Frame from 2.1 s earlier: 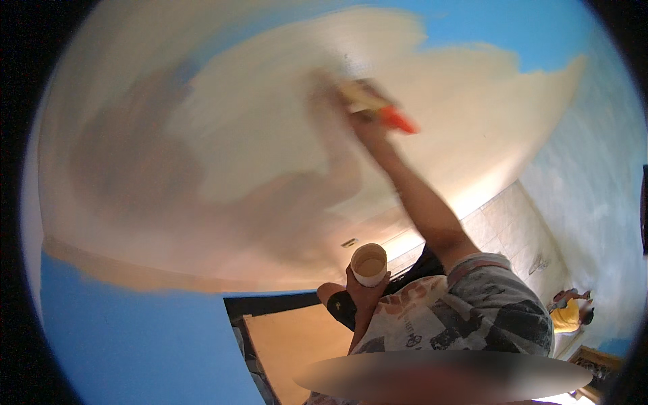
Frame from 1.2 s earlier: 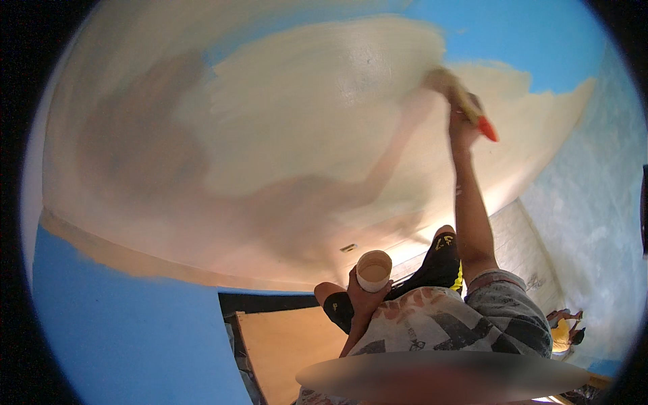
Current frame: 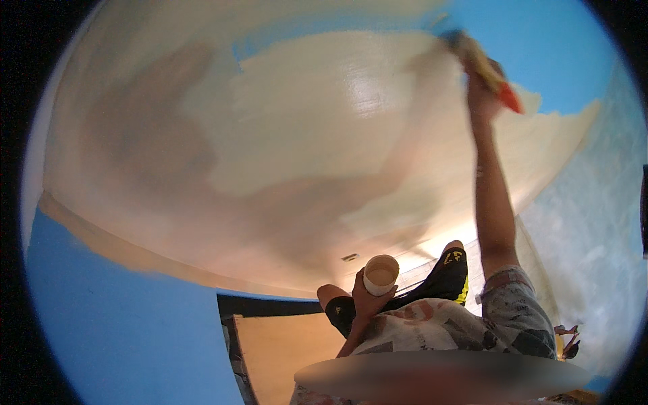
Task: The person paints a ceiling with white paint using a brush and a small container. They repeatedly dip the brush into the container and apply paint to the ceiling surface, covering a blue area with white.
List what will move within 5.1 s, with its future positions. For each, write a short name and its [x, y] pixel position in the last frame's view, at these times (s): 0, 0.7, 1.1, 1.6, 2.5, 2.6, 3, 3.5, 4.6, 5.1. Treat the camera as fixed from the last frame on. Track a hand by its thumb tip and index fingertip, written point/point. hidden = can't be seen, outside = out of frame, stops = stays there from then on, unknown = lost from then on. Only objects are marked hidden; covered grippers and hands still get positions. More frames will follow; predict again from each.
paintbrush with orange-tipped wooden handle: [486, 71] [516, 61] [230, 85] [492, 55] [508, 57] [468, 39] [270, 91] [506, 101] [395, 134] [481, 122]
small white paint cup: [381, 274] [372, 275] [366, 277] [373, 278] [363, 278] [362, 279] [356, 287] stops
left hand: [395, 287]/[369, 267] [388, 284]/[361, 268] [384, 287]/[358, 272] [390, 287]/[362, 271] [380, 287]/[350, 274] [380, 289]/[349, 277] [379, 292]/[346, 286] [384, 293]/[351, 282] [377, 295]/[348, 279] [377, 295]/[350, 280]
right hand: [464, 64]/[473, 59] [495, 46]/[502, 47] [231, 86]/[234, 69] [471, 40]/[480, 42] [493, 41]/[499, 47] [446, 30]/[457, 30] [245, 98]/[248, 76] [494, 92]/[497, 89] [378, 124]/[385, 117] [465, 115]/[469, 110]

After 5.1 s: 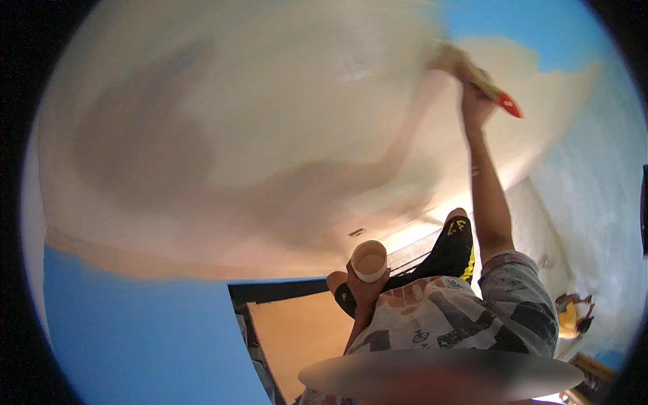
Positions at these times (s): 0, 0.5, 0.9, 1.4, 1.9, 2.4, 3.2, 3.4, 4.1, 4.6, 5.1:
paintbrush with orange-tipped wooden handle: [479, 80] [339, 91] [288, 22] [499, 144] [408, 217] [374, 237] [383, 217] [394, 203] [406, 221] [398, 169] outside
small white paint cup: [369, 260] [372, 257] [366, 257] [372, 251] [370, 250] [370, 247] [366, 246] [363, 242] [367, 230] [360, 228] [357, 232]
left hand: [388, 269]/[359, 257] [389, 265]/[360, 252] [385, 262]/[356, 252] [389, 260]/[360, 245] [388, 257]/[355, 239] [387, 257]/[354, 235] [386, 253]/[350, 235] [385, 247]/[348, 233] [388, 235]/[354, 223] [380, 236]/[344, 225] [378, 240]/[342, 228]
right hand: [461, 74]/[464, 68] [307, 88]/[313, 77] [253, 34]/[267, 21] [491, 140]/[492, 131] [401, 229]/[402, 213] [375, 246]/[356, 228] [374, 233]/[367, 216] [386, 209]/[387, 197] [386, 226]/[400, 221] [359, 170]/[362, 155] outside

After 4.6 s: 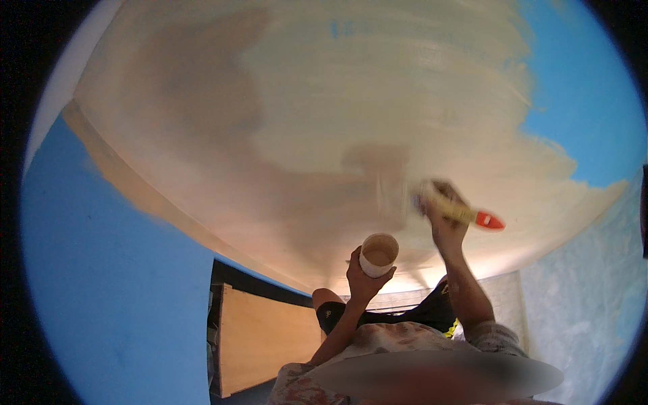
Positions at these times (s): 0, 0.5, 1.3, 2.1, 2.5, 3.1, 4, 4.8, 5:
paintbrush with orange-tipped wooden handle: [454, 210] [503, 58] [389, 53] [255, 53] [566, 98] [312, 38] [250, 78] [339, 94] [244, 77]
small white paint cup: [379, 254] [376, 257] [379, 263] [373, 266] [383, 266] [366, 266] [366, 268] [365, 266] [355, 267]
left hand: [394, 268]/[365, 245] [392, 270]/[363, 247] [395, 279]/[368, 258] [390, 278]/[363, 260] [398, 279]/[374, 255] [383, 277]/[356, 261] [385, 279]/[357, 263] [383, 278]/[356, 259] [375, 278]/[346, 261]
right hand: [423, 197]/[427, 186] [475, 37]/[483, 31] [360, 51]/[371, 39] [259, 53]/[265, 40] [550, 77]/[557, 80] [294, 45]/[302, 37] [239, 76]/[246, 65] [336, 88]/[339, 76] [241, 74]/[245, 65]

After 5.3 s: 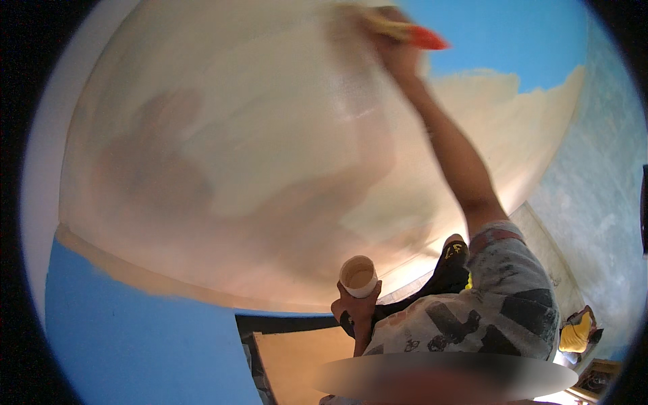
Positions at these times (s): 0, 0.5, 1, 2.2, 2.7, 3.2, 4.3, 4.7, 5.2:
paintbrush with orange-tipped wooden handle: [395, 30] [308, 46] [236, 123] [302, 102] [496, 220] [482, 245] [436, 249] [431, 251] [423, 261]
small white paint cup: [357, 276] [366, 270] [362, 281] [368, 275] [377, 276] [392, 278] [391, 281] [383, 290] [377, 301]
left hand: [380, 281]/[349, 274] [388, 279]/[357, 267] [383, 286]/[354, 277] [386, 280]/[353, 273] [393, 280]/[367, 272] [407, 286]/[382, 271] [403, 288]/[384, 276] [398, 297]/[379, 284] [392, 307]/[371, 294]
right hand: [367, 25]/[374, 19] [297, 47]/[296, 33] [223, 133]/[224, 126] [268, 111]/[273, 101] [487, 214]/[491, 208] [482, 239]/[479, 237] [437, 244]/[433, 242] [430, 247]/[426, 246] [419, 257]/[418, 255]

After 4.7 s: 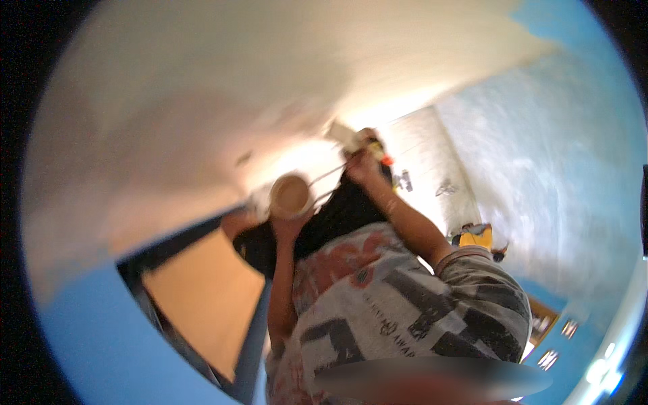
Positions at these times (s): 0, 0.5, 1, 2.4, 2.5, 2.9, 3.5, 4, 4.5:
paintbrush with orange-tipped wooden handle: [359, 143] [348, 156] [347, 154] [315, 196] [313, 200] [313, 204] [365, 156] [363, 145] [372, 136]
small white paint cup: [291, 196] [282, 212] [285, 208] [320, 207] [318, 209] [318, 209] [307, 198] [281, 181] [293, 155]
left hand: [314, 207]/[283, 187] [303, 221]/[272, 201] [307, 215]/[278, 198] [342, 216]/[303, 190] [340, 215]/[301, 191] [339, 216]/[302, 192] [338, 208]/[291, 185] [323, 186]/[269, 167] [324, 166]/[276, 143]
right hand: [359, 136]/[353, 135] [344, 150]/[340, 145] [342, 154]/[340, 146] [321, 196]/[293, 173] [319, 197]/[291, 176] [324, 206]/[305, 199] [356, 160]/[354, 147] [347, 152]/[354, 142] [349, 138]/[361, 134]

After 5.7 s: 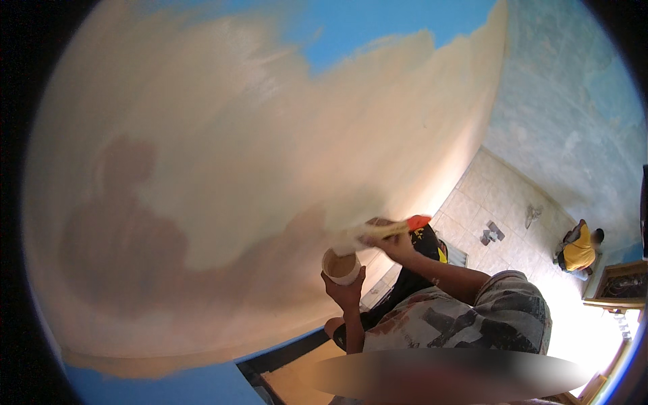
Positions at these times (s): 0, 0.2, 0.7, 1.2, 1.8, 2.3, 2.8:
paintbrush with orange-tipped wooden handle: [380, 232] [419, 160] [456, 35] [364, 74] [403, 71] [447, 58] [332, 128]
small white paint cup: [341, 265] [344, 267] [346, 277] [357, 269] [363, 285] [362, 277] [361, 277]
left hand: [363, 265]/[332, 261] [366, 270]/[334, 265] [369, 281]/[337, 274] [379, 276]/[349, 266] [384, 292]/[354, 281] [383, 282]/[353, 273] [381, 285]/[352, 273]
right hand: [367, 237]/[366, 225] [412, 158]/[411, 149] [442, 30]/[449, 27] [346, 70]/[346, 60] [380, 70]/[384, 61] [434, 52]/[437, 51] [325, 120]/[326, 114]

